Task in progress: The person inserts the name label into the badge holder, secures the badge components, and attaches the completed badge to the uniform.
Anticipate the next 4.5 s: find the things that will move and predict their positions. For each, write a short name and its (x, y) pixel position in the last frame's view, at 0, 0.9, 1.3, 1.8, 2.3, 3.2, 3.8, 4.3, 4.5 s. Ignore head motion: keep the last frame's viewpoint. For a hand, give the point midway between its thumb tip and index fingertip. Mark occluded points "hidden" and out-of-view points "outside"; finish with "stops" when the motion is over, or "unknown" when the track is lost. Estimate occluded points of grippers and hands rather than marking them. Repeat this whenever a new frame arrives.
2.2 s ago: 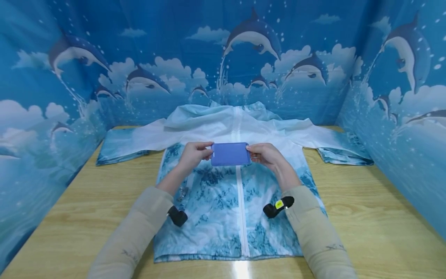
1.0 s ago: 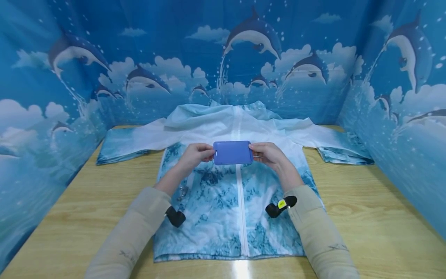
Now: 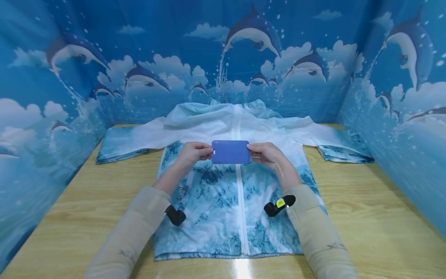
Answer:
left hand: (212, 150) (211, 145) (210, 144) (205, 148) (193, 154) (186, 176) (186, 187) (186, 190) (185, 191)

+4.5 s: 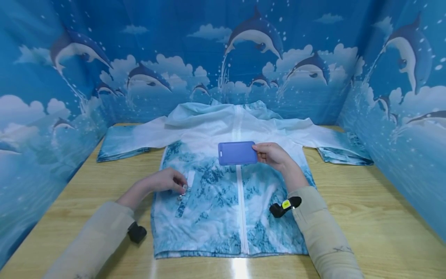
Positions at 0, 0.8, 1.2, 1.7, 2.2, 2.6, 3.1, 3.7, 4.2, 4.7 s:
metal badge clip with clear strap: (184, 191) (182, 189) (186, 181) (189, 169) (194, 161) (199, 157) (206, 153) (211, 149) (214, 145) (215, 144)
left hand: (186, 190) (183, 184) (184, 175) (187, 163) (192, 157) (196, 154) (202, 149) (208, 146) (210, 144) (211, 143)

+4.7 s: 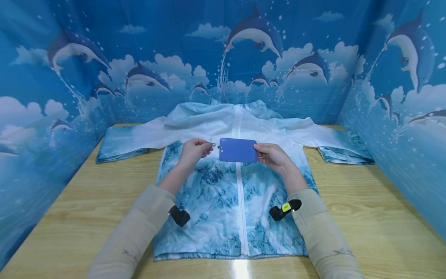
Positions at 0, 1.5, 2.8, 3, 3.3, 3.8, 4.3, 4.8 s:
blue badge holder: (238, 150) (238, 149) (241, 151) (241, 151) (239, 152) (234, 158) (233, 165) (236, 168)
right hand: (252, 147) (253, 144) (255, 146) (255, 146) (253, 150) (253, 160) (244, 168) (242, 161)

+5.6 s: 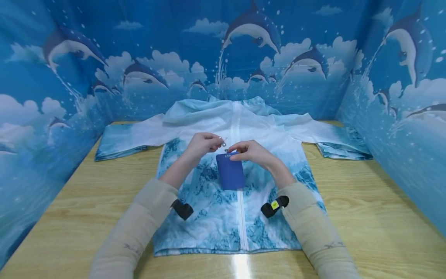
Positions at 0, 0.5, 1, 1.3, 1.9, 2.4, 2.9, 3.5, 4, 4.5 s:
blue badge holder: (231, 171) (229, 170) (228, 168) (228, 167) (228, 166) (225, 158) stops
metal badge clip with clear strap: (224, 145) (224, 144) (224, 142) (223, 139) (223, 138) (223, 137) (228, 138) stops
left hand: (223, 141) (223, 138) (222, 139) (226, 145) (227, 147) (226, 144) (230, 147) stops
right hand: (228, 154) (226, 154) (226, 152) (226, 151) (226, 150) (229, 145) (230, 134) stops

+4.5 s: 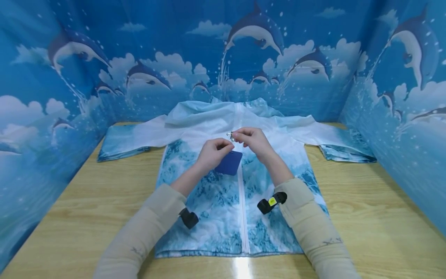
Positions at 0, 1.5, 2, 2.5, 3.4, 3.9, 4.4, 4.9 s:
left hand: (233, 146) (233, 148) (232, 148) (230, 145) (226, 144) (224, 145) (225, 143) (224, 132)

